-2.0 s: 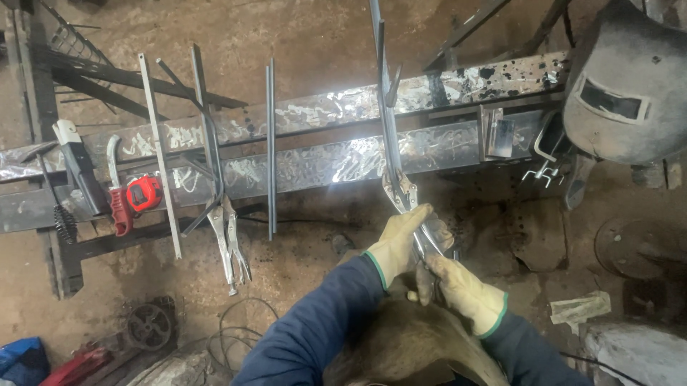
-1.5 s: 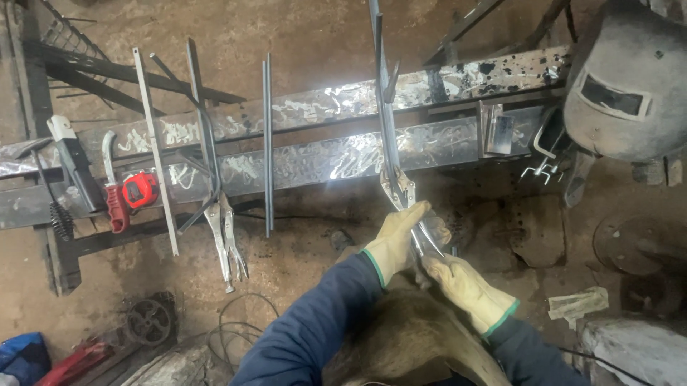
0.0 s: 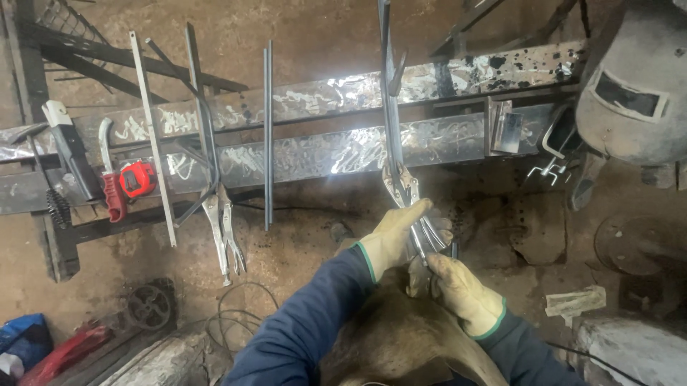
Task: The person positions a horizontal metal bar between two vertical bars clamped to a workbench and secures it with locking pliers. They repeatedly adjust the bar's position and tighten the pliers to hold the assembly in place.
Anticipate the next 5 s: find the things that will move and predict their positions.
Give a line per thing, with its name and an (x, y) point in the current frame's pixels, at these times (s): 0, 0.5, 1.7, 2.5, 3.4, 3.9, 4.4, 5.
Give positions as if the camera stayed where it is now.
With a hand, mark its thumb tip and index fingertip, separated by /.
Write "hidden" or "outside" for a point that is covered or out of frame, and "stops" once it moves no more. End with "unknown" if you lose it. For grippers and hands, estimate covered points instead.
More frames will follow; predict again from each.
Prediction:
left hand: (424, 202)/(435, 208) (425, 214)/(434, 208) (429, 212)/(439, 214) (431, 220)/(436, 212) (430, 214)/(434, 212) (423, 252)/(433, 213) (429, 210)/(436, 213) (427, 219)/(436, 216)
right hand: (437, 258)/(414, 271) (450, 249)/(439, 241) (442, 254)/(443, 247) (431, 261)/(416, 276) (420, 268)/(416, 266) (424, 265)/(415, 275) (464, 265)/(458, 258) (376, 119)/(397, 79)

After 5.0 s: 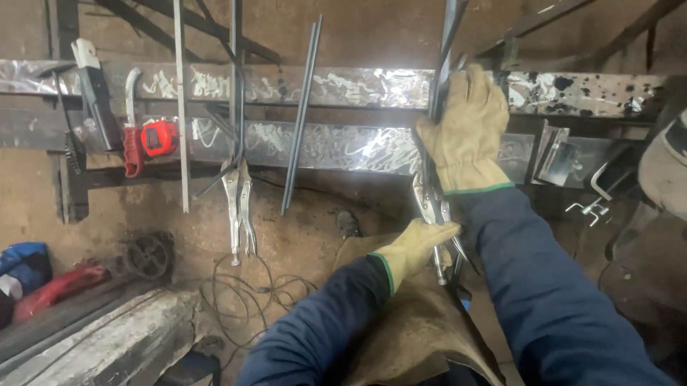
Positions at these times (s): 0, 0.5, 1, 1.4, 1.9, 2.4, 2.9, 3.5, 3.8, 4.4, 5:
left hand: (449, 234)/(458, 233) (457, 234)/(458, 244) (456, 234)/(459, 242) (456, 237)/(462, 244) (456, 238)/(463, 245) (457, 236)/(461, 245) (455, 235)/(459, 243) (452, 239)/(457, 246) (455, 237)/(460, 247) (457, 232)/(463, 238) (458, 228)/(464, 232)
right hand: (421, 122)/(455, 83) (427, 90)/(450, 63) (427, 87)/(450, 62) stops

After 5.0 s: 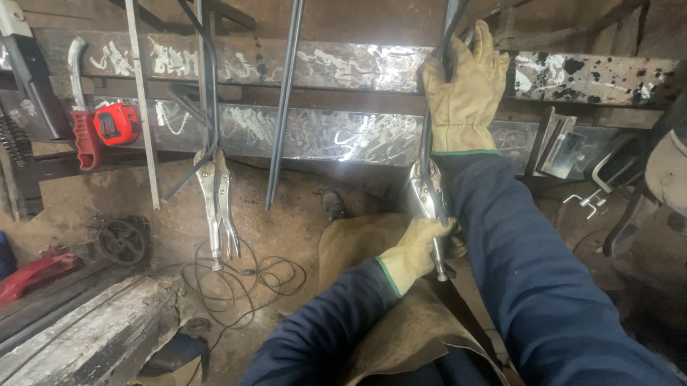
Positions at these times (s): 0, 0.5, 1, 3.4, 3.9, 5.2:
silver locking pliers: (433, 210) (430, 211) (430, 215) (390, 253) stops
flat metal bar with end hole: (142, 88) (142, 88) (142, 88) (142, 88) (135, 59) (327, 225)
bent dark metal rod piece: (434, 89) (431, 89) (430, 92) (403, 131) stops
left hand: (451, 222)/(456, 225) (442, 209)/(457, 211) (444, 209)/(452, 218) (156, 167)/(142, 166) (184, 194)/(190, 187) (172, 205)/(190, 201)
right hand: (430, 64)/(451, 41) (429, 66)/(449, 39) (426, 69)/(450, 40) (491, 192)/(532, 183) (338, 270)/(357, 259) (449, 239)/(450, 229)

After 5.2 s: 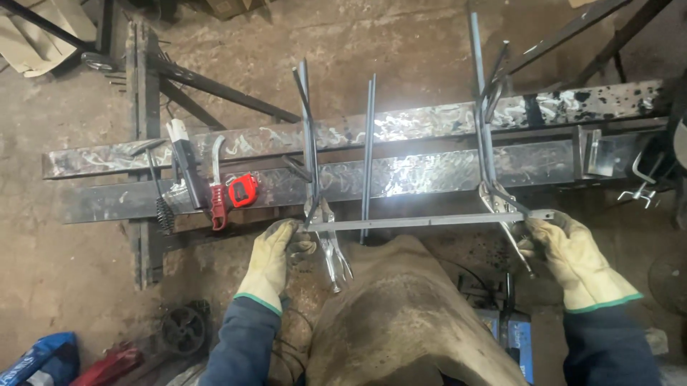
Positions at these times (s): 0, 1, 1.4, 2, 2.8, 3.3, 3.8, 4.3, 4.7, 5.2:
flat metal bar with end hole: (427, 221) (415, 213) (422, 215) (416, 210) (418, 212) (411, 217) stops
left hand: (287, 224)/(297, 223) (300, 214)/(303, 214) stops
right hand: (536, 221)/(531, 216) (513, 209)/(507, 211) (532, 214)/(522, 212) (526, 205)/(522, 202) (503, 210)/(500, 207) (528, 218)/(519, 213) stops

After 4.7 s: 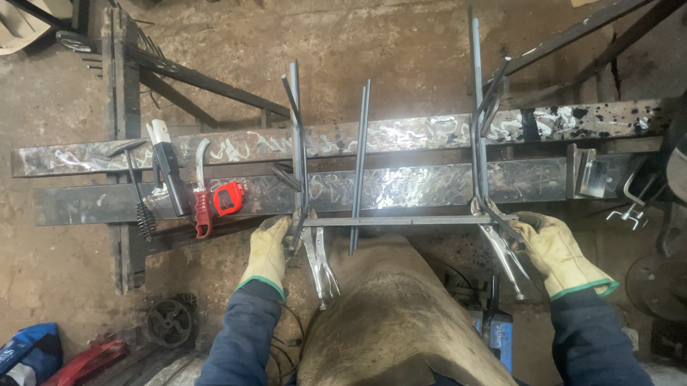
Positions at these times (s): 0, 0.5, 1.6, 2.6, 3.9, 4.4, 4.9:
silver locking pliers: (498, 244) (498, 244) (498, 244) (506, 230) (522, 239) (515, 229) (535, 221)
flat metal bar with end hole: (403, 221) (402, 220) (233, 129) (248, 166) stops
left hand: (286, 221)/(291, 219) (285, 220)/(290, 219) (203, 271)/(220, 270) (361, 283)/(362, 284) (531, 243)/(529, 242) (530, 237)/(533, 234) (536, 235)/(542, 236)
right hand: (520, 227)/(516, 217) (518, 226)/(515, 216) (580, 245)/(547, 234) (519, 264)/(506, 271) (535, 297)/(537, 295) (537, 275)/(532, 281) (495, 133)/(520, 87)

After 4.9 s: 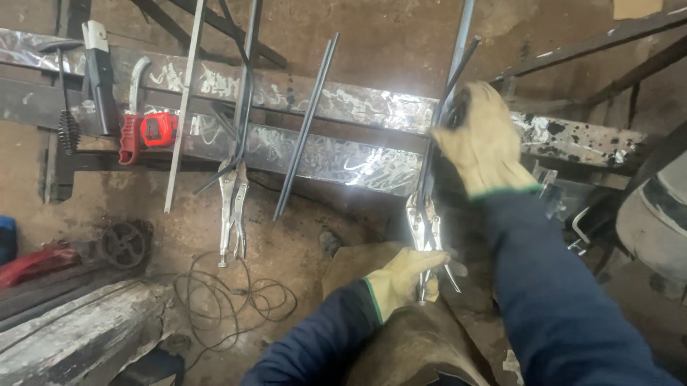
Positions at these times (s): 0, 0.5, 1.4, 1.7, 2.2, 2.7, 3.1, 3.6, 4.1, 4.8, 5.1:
silver locking pliers: (425, 241) (425, 236) (428, 236) (429, 237) (428, 237) (428, 236) (430, 235) (430, 242) (434, 230) stops
bent dark metal rod piece: (436, 131) (435, 126) (435, 125) (435, 125) (435, 125) (435, 124) (435, 124) (437, 137) (448, 136) (463, 135) (447, 134)
left hand: (442, 254)/(453, 256) (445, 252)/(444, 262) (444, 252)/(453, 256) (445, 253)/(452, 255) (443, 251)/(450, 262) (443, 245)/(454, 250) (442, 241)/(452, 251) (427, 259)/(441, 259) (322, 253)/(334, 264) (327, 246)/(336, 252) (327, 237)/(339, 245)
right hand: (434, 132)/(474, 83) (427, 117)/(457, 79) (427, 114)/(448, 79) (427, 114)/(449, 80) (426, 115)/(449, 82) (426, 115)/(446, 81) (422, 117)/(452, 77) (397, 180)/(420, 144) (411, 146)/(423, 129) (423, 162)/(438, 115) (408, 154)/(420, 118)

